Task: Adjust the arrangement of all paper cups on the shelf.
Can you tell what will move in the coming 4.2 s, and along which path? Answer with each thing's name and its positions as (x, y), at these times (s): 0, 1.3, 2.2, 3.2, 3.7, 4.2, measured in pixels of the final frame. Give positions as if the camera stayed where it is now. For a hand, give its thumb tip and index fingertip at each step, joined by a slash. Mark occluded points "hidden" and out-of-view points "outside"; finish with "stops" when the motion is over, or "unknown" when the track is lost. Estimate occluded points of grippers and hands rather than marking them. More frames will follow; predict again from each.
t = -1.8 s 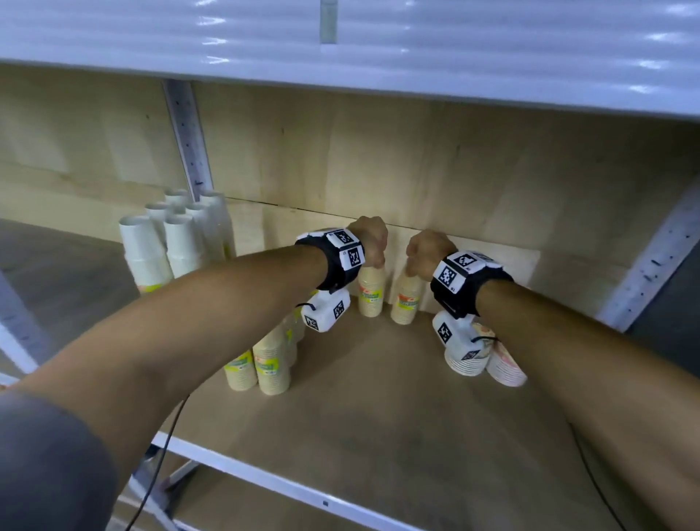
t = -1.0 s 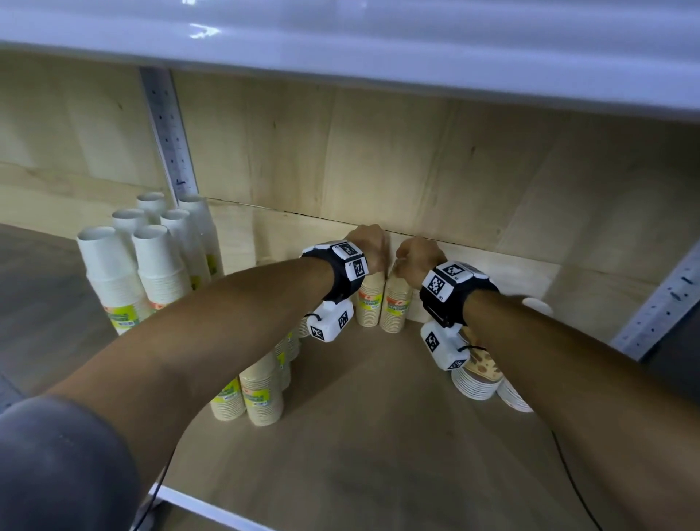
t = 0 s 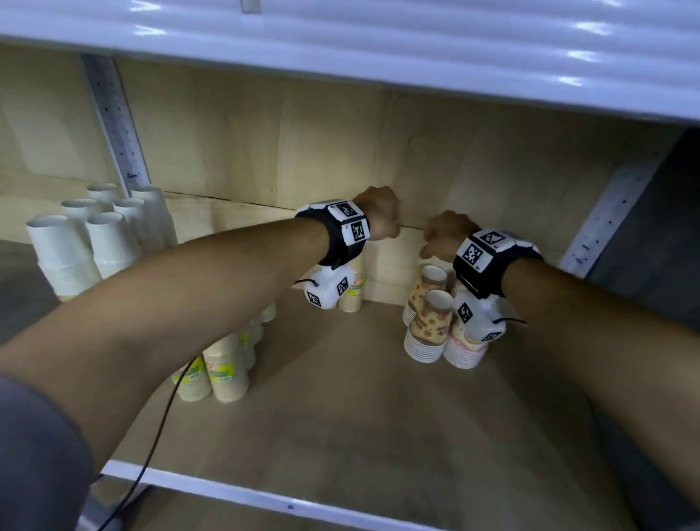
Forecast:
tan paper cup stack: (191, 378) (191, 378) (191, 378) (138, 413) (128, 425) (181, 424)
tan paper cup stack: (226, 369) (226, 369) (226, 369) (202, 391) (203, 393) (278, 375)
brown patterned cup stack: (429, 326) (442, 335) (407, 341) stops
left hand: (398, 229)/(391, 218) (455, 308)/(441, 302) (416, 281)/(414, 262) (179, 334)/(188, 314) (175, 335)/(190, 319) (239, 311)/(248, 301)
right hand: (422, 256)/(429, 244) (472, 306)/(478, 296) (446, 291)/(457, 284) (193, 333)/(202, 311) (204, 342)/(202, 312) (282, 320)/(289, 305)

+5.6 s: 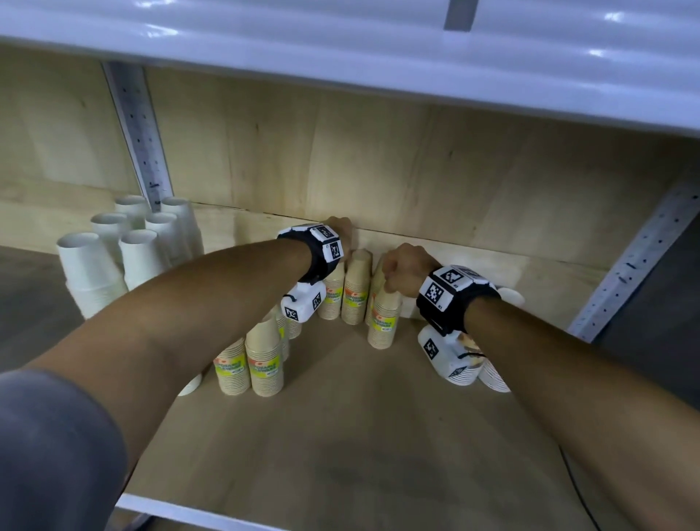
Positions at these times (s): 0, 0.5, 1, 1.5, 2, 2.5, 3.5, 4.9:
tan paper cup stack: (331, 293) (322, 296) (304, 301) stops
tan paper cup stack: (384, 313) (377, 314) (376, 316) (359, 354) (359, 354) (359, 354) (359, 354) hidden
tan paper cup stack: (232, 367) (232, 367) (232, 367) (232, 367) (230, 354) (230, 362) (315, 311) (302, 337)
tan paper cup stack: (265, 357) (265, 357) (265, 357) (265, 357) (262, 360) (261, 370) (338, 323) (305, 430)
right hand: (393, 285)/(389, 278) (392, 286)/(381, 278) (389, 286)/(381, 275) (304, 278)/(302, 266) (239, 333)/(244, 317) (253, 336)/(257, 324) (350, 286)/(352, 276) (286, 277)/(290, 265)

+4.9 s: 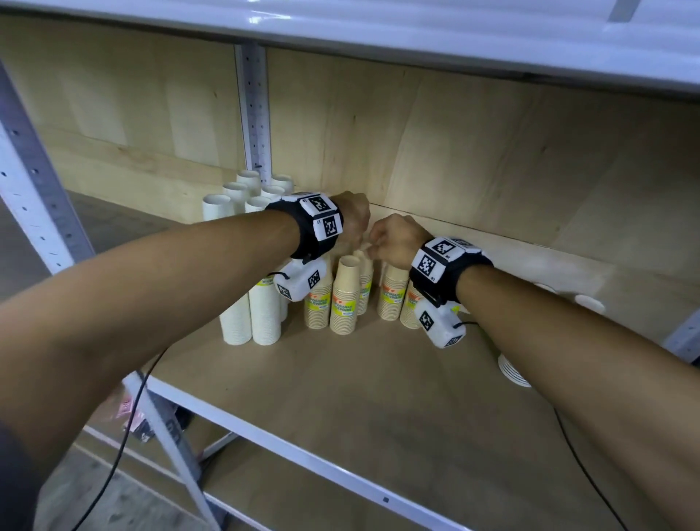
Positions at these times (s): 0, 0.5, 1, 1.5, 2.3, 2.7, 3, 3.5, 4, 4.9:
tan paper cup stack: (318, 303) (315, 299) (323, 302) (369, 305) (390, 307) (384, 311) stops
tan paper cup stack: (346, 296) (323, 306) (336, 325) (396, 327) (420, 318) (405, 321) (405, 321) (405, 321) hidden hidden
tan paper cup stack: hidden hidden hidden hidden hidden (331, 293) (331, 293) (325, 282) (321, 294) (399, 343)
tan paper cup stack: (364, 282) (364, 282) (364, 282) (364, 282) (364, 282) (364, 282) (364, 282) (335, 275) (339, 295) (447, 369)
left hand: (358, 241)/(355, 228) (328, 259)/(329, 256) (341, 258)/(340, 252) (381, 266)/(387, 265) (405, 270)/(406, 263) (392, 247)/(389, 237) (358, 232)/(360, 214) (346, 248)/(344, 247) (343, 256)/(340, 250) (416, 297)/(416, 290)
right hand: (366, 253)/(370, 244) (340, 270)/(342, 265) (353, 277)/(359, 268) (402, 281)/(410, 271) (421, 284)/(427, 276) (411, 255)/(419, 250) (372, 236)/(379, 221) (351, 256)/(357, 252) (358, 268)/(359, 258) (442, 309)/(450, 298)

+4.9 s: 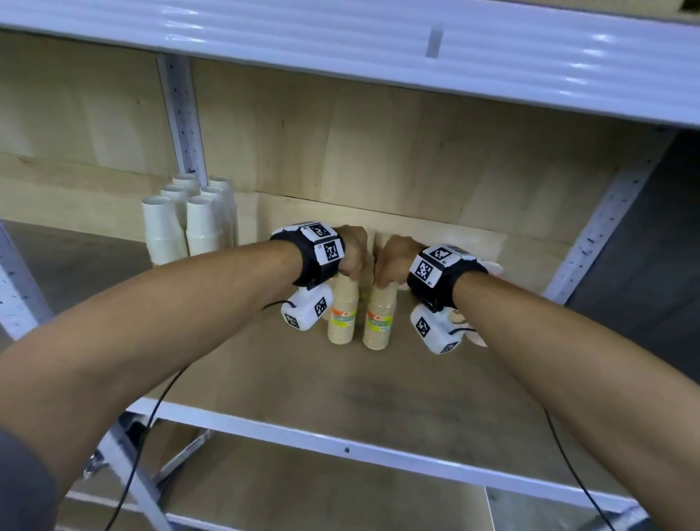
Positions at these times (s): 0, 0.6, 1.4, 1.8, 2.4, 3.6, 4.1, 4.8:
tan paper cup stack: (343, 310) (356, 308) stops
tan paper cup stack: (380, 314) (391, 303) (386, 295) (388, 302) stops
tall white paper cup stack: (164, 233) (164, 233) (164, 233) (164, 233) (148, 278) (212, 254) (251, 204) (253, 195)
tall white paper cup stack: (203, 230) (203, 230) (203, 230) (203, 230) (184, 275) (265, 261) (297, 226) (303, 228)
left hand: (355, 273)/(355, 268) (368, 276)/(367, 268) (366, 265)/(363, 254) (300, 190)/(297, 175) (167, 197)/(162, 187) (246, 191)/(249, 184) (280, 175)/(283, 167) (285, 174)/(289, 165)
right hand: (378, 282)/(384, 273) (391, 279)/(401, 272) (385, 253)/(392, 248) (316, 210)/(324, 201) (176, 200)/(200, 194) (265, 203)/(272, 195) (299, 188)/(305, 177) (304, 179)/(310, 167)

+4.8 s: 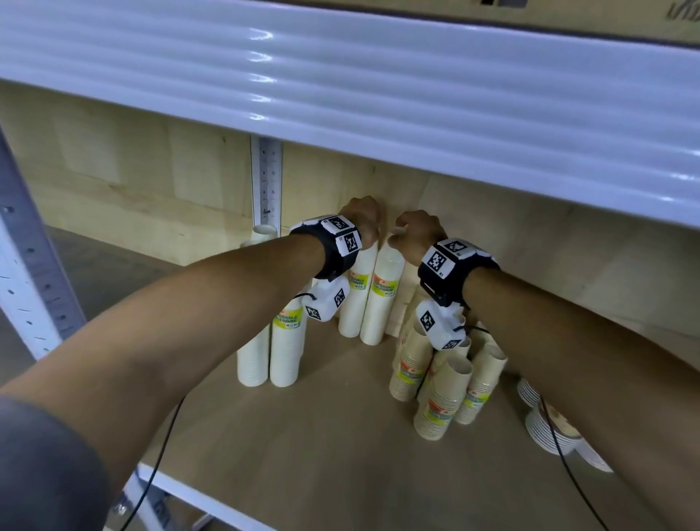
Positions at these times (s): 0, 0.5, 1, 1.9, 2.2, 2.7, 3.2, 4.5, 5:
tall white paper cup stack: (357, 287) (333, 386) stops
tall white paper cup stack: (383, 291) (383, 292) (370, 345) (370, 345) hidden hidden hidden hidden hidden
tall white paper cup stack: (254, 339) (254, 339) (254, 339) (267, 337) (307, 333) (346, 309) (349, 307) (301, 383) (301, 383)
tall white paper cup stack: (288, 328) (288, 328) (292, 309) (313, 316) (347, 315) (377, 304) (378, 305) (361, 347) hidden
tall white paper cup stack: (259, 319) (259, 319) (259, 319) (259, 319) (259, 319) (259, 319) (259, 319) (259, 300) (285, 310)
tall white paper cup stack: (289, 325) (289, 325) (289, 325) (289, 325) (289, 325) (289, 325) (289, 325) (293, 300) (319, 314)
left hand: (369, 228)/(373, 217) (374, 200)/(373, 188) (268, 224)/(273, 217) (286, 253)/(289, 247) (327, 257)/(333, 248) (361, 244)/(363, 236) (363, 243)/(370, 231) (270, 240)/(279, 226) (297, 246)/(306, 236)
right hand: (390, 236)/(397, 220) (375, 217)/(381, 200) (281, 244)/(295, 241) (304, 262)/(313, 246) (343, 260)/(349, 245) (383, 254)/(386, 240) (385, 254)/(388, 241) (297, 244)/(299, 233) (320, 255)/(321, 238)

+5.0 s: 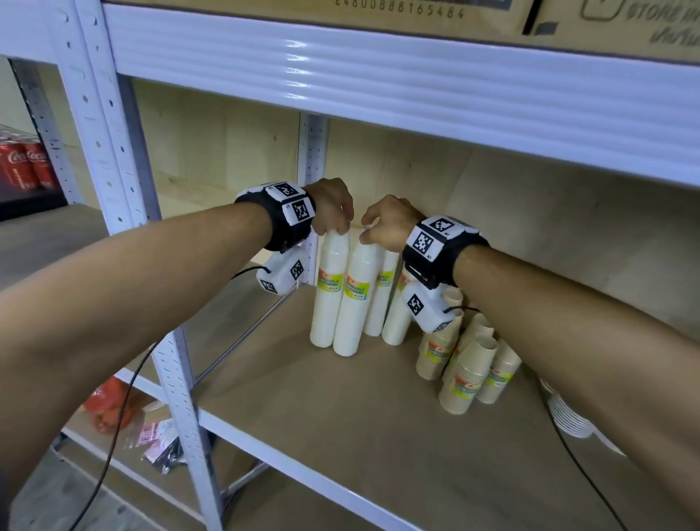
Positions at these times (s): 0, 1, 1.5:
tall white paper cup stack: (329, 286) (378, 295) (378, 295)
tall white paper cup stack: (357, 292) (404, 304) (404, 303)
left hand: (343, 230)/(349, 221) (393, 244)/(400, 235) (399, 244)/(406, 234)
right hand: (363, 237)/(363, 223) (414, 254)/(415, 242) (412, 250)/(416, 236)

